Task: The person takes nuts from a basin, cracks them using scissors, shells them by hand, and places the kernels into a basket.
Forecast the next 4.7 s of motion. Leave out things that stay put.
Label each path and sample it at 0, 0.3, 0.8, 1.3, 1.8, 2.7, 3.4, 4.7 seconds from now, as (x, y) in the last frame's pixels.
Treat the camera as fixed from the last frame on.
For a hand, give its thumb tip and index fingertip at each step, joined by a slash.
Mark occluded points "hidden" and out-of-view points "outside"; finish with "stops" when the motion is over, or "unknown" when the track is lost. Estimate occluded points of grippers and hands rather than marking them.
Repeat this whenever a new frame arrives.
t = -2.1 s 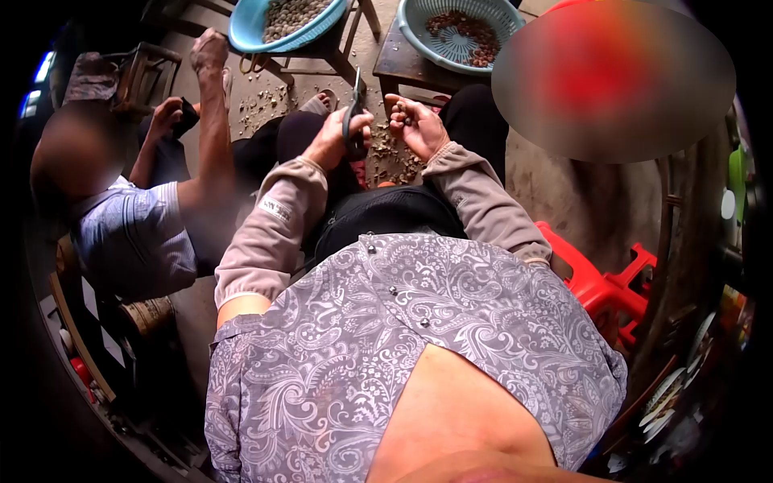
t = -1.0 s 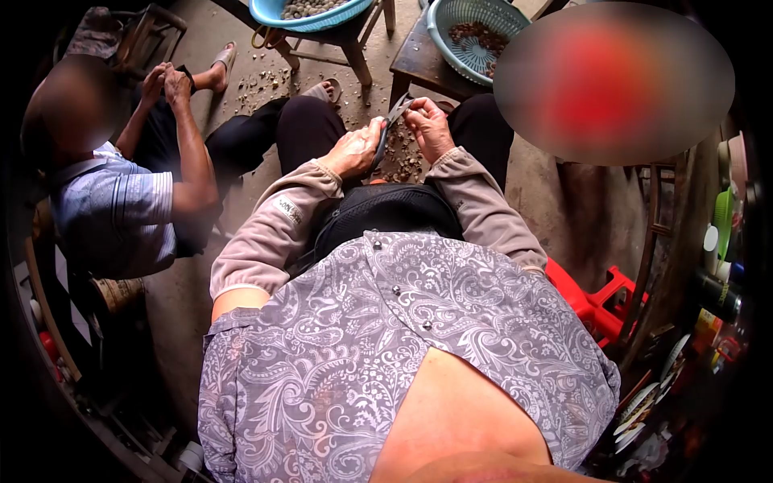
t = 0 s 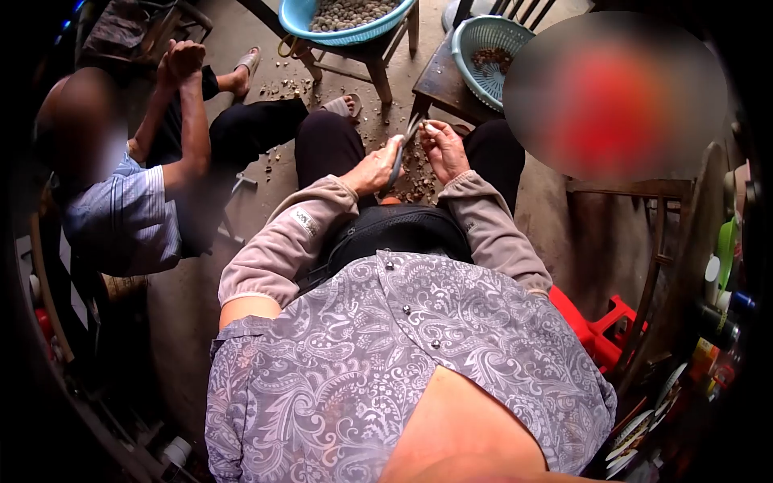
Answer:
dark-handled scissors: (402, 149) (403, 145) (399, 139) (391, 149) (375, 157) (388, 144) (384, 149) (390, 88)
small brown nut: (423, 124) (419, 128) (409, 127) (404, 130) (401, 127) (398, 130) (404, 129) (407, 140)
left hand: (398, 168)/(400, 135) (398, 167)/(399, 133) (390, 155)/(390, 136) (384, 165)/(382, 137) (379, 166)/(379, 139) (383, 159)/(380, 131) (378, 159)/(375, 130) (396, 105)/(382, 89)
right hand: (431, 127)/(430, 122) (420, 130)/(422, 127) (414, 125)/(412, 121) (405, 131)/(406, 128) (409, 129)/(403, 124) (401, 128)/(402, 128) (405, 128)/(406, 131) (406, 135)/(402, 133)

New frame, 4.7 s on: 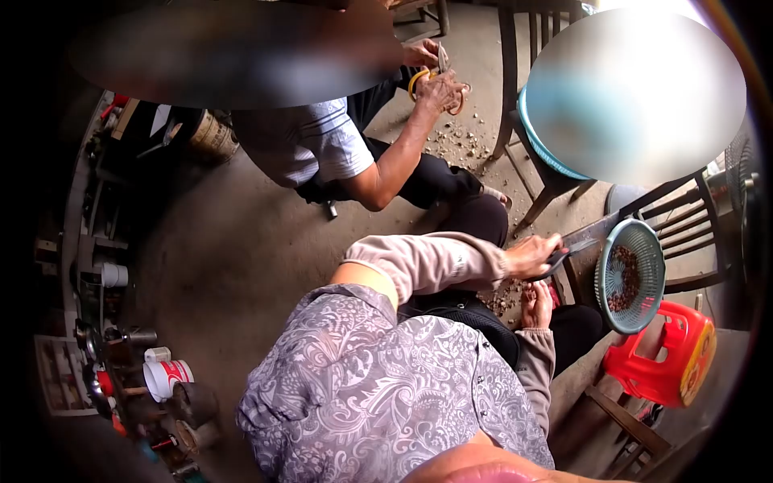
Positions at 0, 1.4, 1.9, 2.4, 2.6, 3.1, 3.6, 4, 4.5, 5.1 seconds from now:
dark-handled scissors: (564, 251) (591, 254) stops
small brown nut: (534, 284) (558, 283) (548, 275) (542, 279) (538, 279) (544, 279) (538, 277) (544, 275) stops
left hand: (557, 264)/(557, 245) (556, 283)/(559, 282) (547, 282)/(545, 275) (541, 283)/(540, 284) (536, 278)/(536, 280) (544, 282)/(543, 282) (537, 277)/(532, 275) (541, 268)/(541, 267) (545, 277)/(546, 274) (543, 278)/(542, 279)
right hand: (536, 280)/(535, 276) (555, 282)/(553, 279) (552, 278)/(548, 273) (547, 277)/(542, 282) (542, 278)/(538, 284) (548, 279)/(541, 283) (543, 279)/(539, 285) (555, 278)/(544, 276) (554, 278)/(544, 278) (548, 280)/(541, 283)

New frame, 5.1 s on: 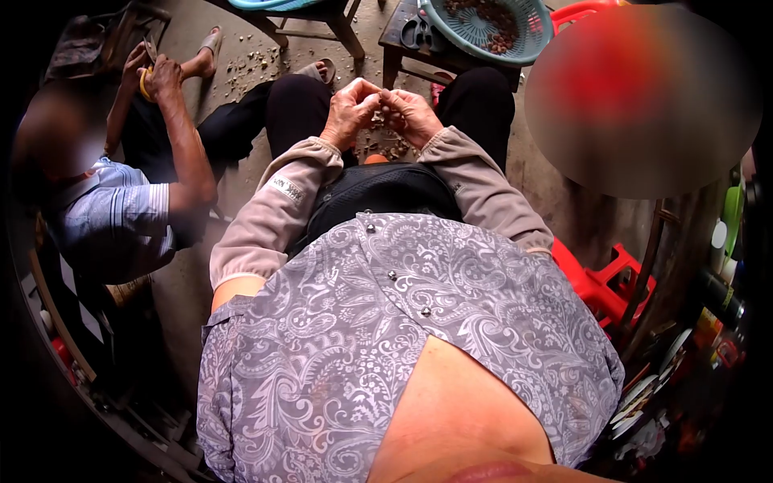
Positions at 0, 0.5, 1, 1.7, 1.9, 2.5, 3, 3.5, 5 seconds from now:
left hand: (378, 97)/(380, 98) (378, 93)/(381, 97) (379, 91)/(383, 95) (374, 92)/(379, 93) (379, 85)/(383, 88) (379, 99)/(375, 99) (366, 92)/(374, 81) (381, 93)/(387, 95) (383, 95)/(382, 92)

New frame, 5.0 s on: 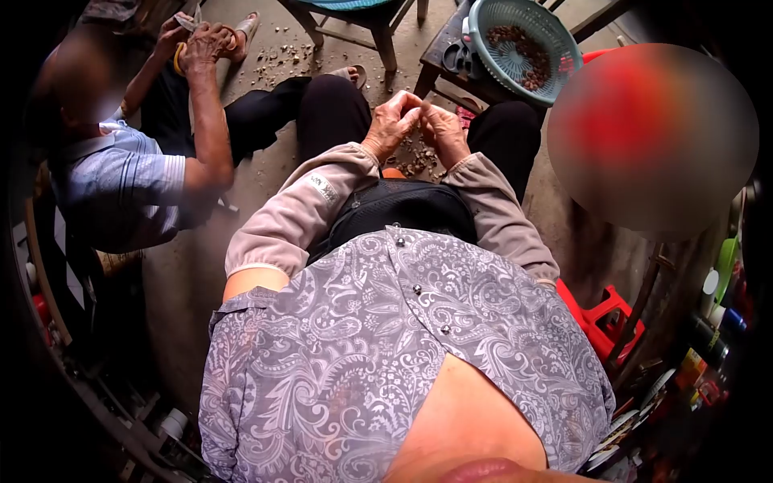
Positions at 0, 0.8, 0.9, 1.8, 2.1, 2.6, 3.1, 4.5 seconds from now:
dark-handled scissors: (460, 54) (460, 54) (460, 54) (460, 54) (460, 54) (461, 60) (441, 58) (402, 134)
small brown nut: hidden hidden hidden hidden (420, 121) (424, 131) (433, 112) (414, 109)
left hand: (421, 110)/(420, 107) (416, 114)/(415, 112) (415, 112)/(413, 111) (412, 94)/(417, 99) (517, 22)/(499, 3) (468, 58)/(453, 40) (442, 70)/(430, 61) (400, 144)/(396, 129)
right hand: (430, 101)/(426, 122) (422, 111)/(416, 128) (420, 111)/(417, 128) (433, 129)/(427, 122) (423, 122)/(417, 120) (421, 138)/(421, 134) (431, 111)/(429, 114) (415, 108)/(414, 108)

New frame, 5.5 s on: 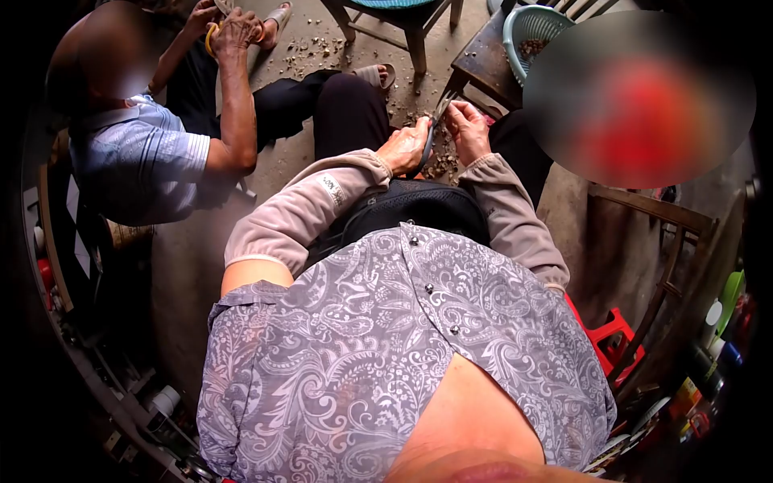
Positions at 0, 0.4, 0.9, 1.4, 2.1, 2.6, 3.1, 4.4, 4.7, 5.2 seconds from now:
dark-handled scissors: (432, 132) (432, 132) (452, 88) (493, 70) (481, 70) stops
small brown nut: (448, 105) (446, 107) (475, 106) (491, 109) (469, 105) (457, 108) (449, 112) (452, 120) stops
left hand: (428, 149)/(425, 120) (432, 148)/(429, 125) (460, 99)/(440, 78) (495, 72)/(485, 55) (469, 107)/(465, 110) (455, 112)/(451, 108) (449, 111)/(438, 112) (449, 127)/(450, 123) (455, 116)/(450, 117) (453, 120)/(450, 123)
right hand: (451, 106)/(449, 106) (450, 108)/(448, 108) (484, 109)/(478, 103) (498, 111)/(494, 106) (476, 108)/(473, 106) (456, 110)/(460, 110) (447, 115)/(449, 114) (454, 120)/(455, 128) (458, 112)/(460, 121) (458, 113)/(460, 122)

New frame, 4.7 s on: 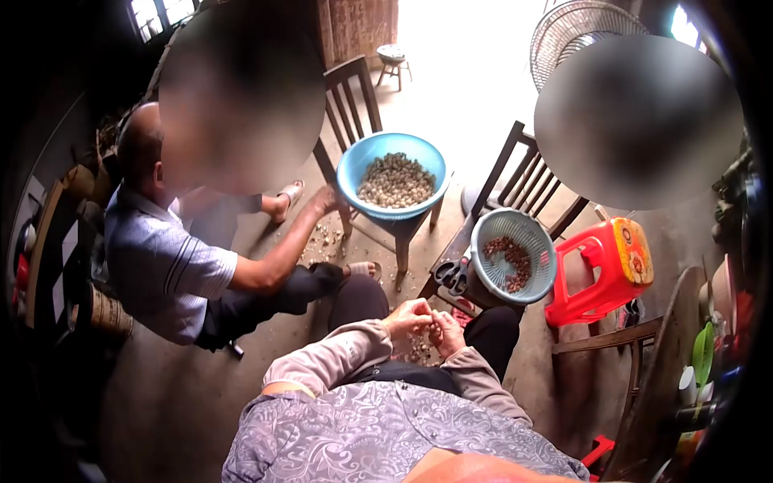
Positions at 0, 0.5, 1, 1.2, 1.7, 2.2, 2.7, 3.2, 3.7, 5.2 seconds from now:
dark-handled scissors: (455, 272) (455, 272) (455, 272) (455, 272) (455, 272) (455, 272) (455, 272) (455, 272) (455, 272) (438, 280)
small brown nut: (432, 315) (431, 318) (433, 317) (432, 316) (424, 321) (423, 319) (421, 317) (422, 316) (426, 289) hidden
left hand: (434, 317)/(430, 317) (432, 319)/(430, 322) (432, 317)/(431, 320) (431, 318)/(429, 321) (423, 318)/(419, 322) (421, 309)/(423, 324) (417, 318)/(422, 315) (422, 311)/(424, 312) (431, 284)/(432, 292) (438, 285)/(433, 277)
right hand: (436, 312)/(437, 320) (436, 313)/(438, 320) (437, 315)/(437, 317) (434, 317)/(435, 319) (425, 321)/(426, 323) (426, 316)/(427, 319) (431, 314)/(435, 318) (425, 332)/(423, 323) (423, 327)/(418, 325) (452, 305)/(449, 305)

